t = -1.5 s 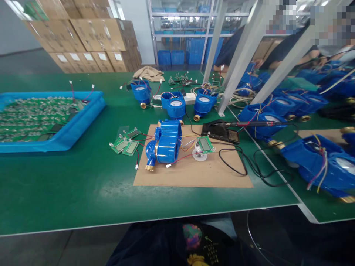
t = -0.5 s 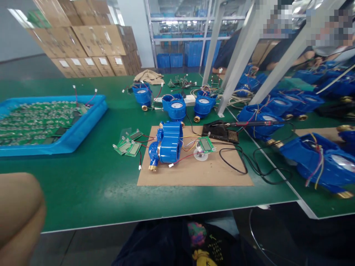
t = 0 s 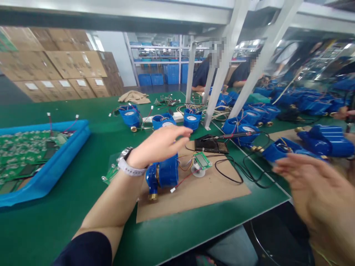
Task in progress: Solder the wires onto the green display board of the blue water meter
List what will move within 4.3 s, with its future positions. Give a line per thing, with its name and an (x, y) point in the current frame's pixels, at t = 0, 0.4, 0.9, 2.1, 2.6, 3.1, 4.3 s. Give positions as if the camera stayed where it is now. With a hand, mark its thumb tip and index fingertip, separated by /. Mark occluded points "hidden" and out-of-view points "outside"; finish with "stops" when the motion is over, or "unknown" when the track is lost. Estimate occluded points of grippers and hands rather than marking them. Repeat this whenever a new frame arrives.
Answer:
black and red soldering iron: (239, 135) (239, 135) (239, 135) (239, 135) (239, 135) (237, 137) (258, 155)
green display board: (202, 160) (202, 160) (203, 162) (193, 148) (194, 149) (195, 152) (195, 152)
left hand: (186, 140)/(191, 136) (184, 153)/(180, 157) (185, 155)/(183, 158) (184, 149)/(182, 152) (191, 154)/(188, 158) (190, 156)/(187, 159) (190, 158)/(187, 161)
right hand: (278, 162)/(269, 157) (215, 159)/(214, 143) (202, 170)/(205, 147) (193, 156)/(194, 152) (193, 176)/(187, 167) (224, 134)/(225, 137) (243, 149)/(246, 148)

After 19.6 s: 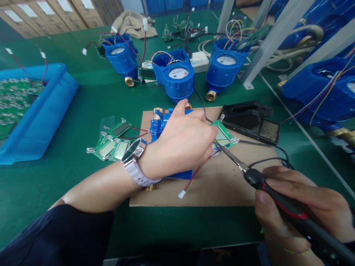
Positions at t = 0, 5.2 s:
left hand: (208, 140)/(203, 142) (212, 145)/(212, 146)

